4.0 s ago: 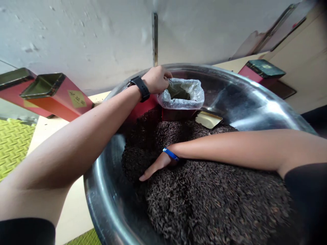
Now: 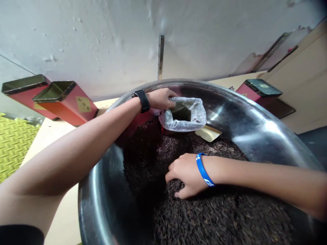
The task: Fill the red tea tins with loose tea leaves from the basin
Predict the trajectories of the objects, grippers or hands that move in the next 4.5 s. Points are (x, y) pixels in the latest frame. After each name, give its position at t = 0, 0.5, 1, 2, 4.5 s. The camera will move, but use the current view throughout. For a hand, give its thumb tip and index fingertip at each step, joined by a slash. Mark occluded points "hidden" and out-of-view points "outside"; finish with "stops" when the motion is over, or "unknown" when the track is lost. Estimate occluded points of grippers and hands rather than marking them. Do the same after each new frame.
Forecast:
red tea tin with plastic liner: (182, 117) (177, 131) (176, 128) (177, 129) (182, 119)
left hand: (173, 105)/(176, 105) (180, 113)/(183, 113) (180, 111)/(183, 112) (182, 122)/(185, 115) unknown
right hand: (176, 196)/(170, 183) (183, 134)/(176, 124) (179, 126)/(177, 118) (181, 125)/(181, 120) (193, 107)/(184, 101)

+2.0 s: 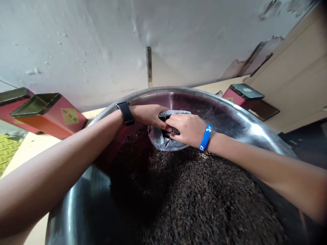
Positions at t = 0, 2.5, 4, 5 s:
red tea tin with plastic liner: (165, 138) (170, 127) hidden (169, 123)
right hand: (168, 133)/(169, 128) (180, 115)/(171, 109) (179, 159)/(173, 158) unknown

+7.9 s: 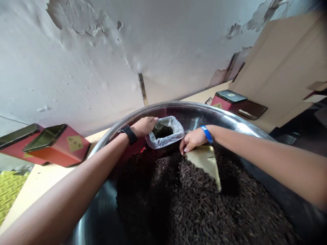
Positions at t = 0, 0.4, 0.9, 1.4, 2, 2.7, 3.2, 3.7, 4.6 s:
gold tin lid: hidden (216, 135) (187, 118) (175, 111) (179, 143) (182, 166) (176, 174) (179, 122) (188, 106)
left hand: (159, 118)/(155, 127) (159, 118)/(156, 127) (159, 118)/(156, 127) (159, 121)/(158, 127) (160, 119)/(158, 126) (159, 119)/(158, 126) (159, 119)/(158, 126) (158, 124)/(157, 128) (155, 117)/(156, 120)

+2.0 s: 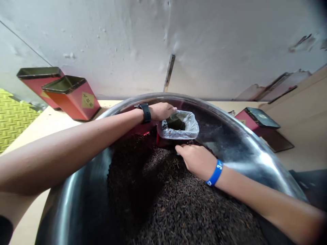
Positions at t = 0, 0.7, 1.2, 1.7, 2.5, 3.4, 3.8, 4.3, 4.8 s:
gold tin lid: (194, 142) (183, 165) (178, 171) (204, 120) (217, 107) (200, 143) stops
left hand: (178, 109)/(171, 116) (178, 109)/(172, 116) (177, 109)/(171, 116) (173, 114)/(170, 118) (174, 106)/(172, 109) (177, 111)/(172, 116) (176, 111)/(172, 116) (180, 116)/(178, 118) unknown
right hand: (186, 153)/(180, 153) (179, 153)/(178, 154) (174, 156)/(173, 160) (199, 111)/(198, 118) (235, 97)/(233, 89) (168, 187)/(161, 162) (159, 201)/(156, 173) (169, 151)/(176, 146) (164, 169)/(160, 159)

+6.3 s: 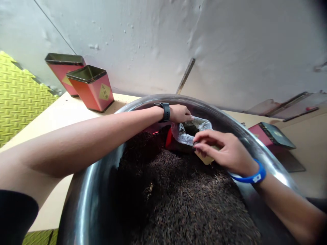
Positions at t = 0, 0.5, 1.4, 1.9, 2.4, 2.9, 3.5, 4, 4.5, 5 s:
red tea tin with plastic liner: (186, 135) (189, 136) (190, 140) (189, 140) (190, 142) (190, 139) (191, 135) (191, 136) (190, 136) (191, 140)
left hand: (194, 119)/(189, 120) (205, 123)/(206, 122) (207, 127)/(203, 126) (206, 126)/(205, 126) (209, 125)/(209, 128) (210, 123)/(206, 129) (206, 116)/(203, 120) (206, 117)/(196, 119) (199, 123)/(202, 122) (197, 127)/(202, 128)
right hand: (195, 144)/(193, 142) (208, 125)/(206, 121) (212, 123)/(214, 134) (215, 122)/(215, 134) (216, 122)/(217, 134) (214, 124)/(214, 136) (213, 126)/(207, 121) (172, 238)/(151, 181) (165, 216)/(164, 202) (204, 132)/(203, 126)

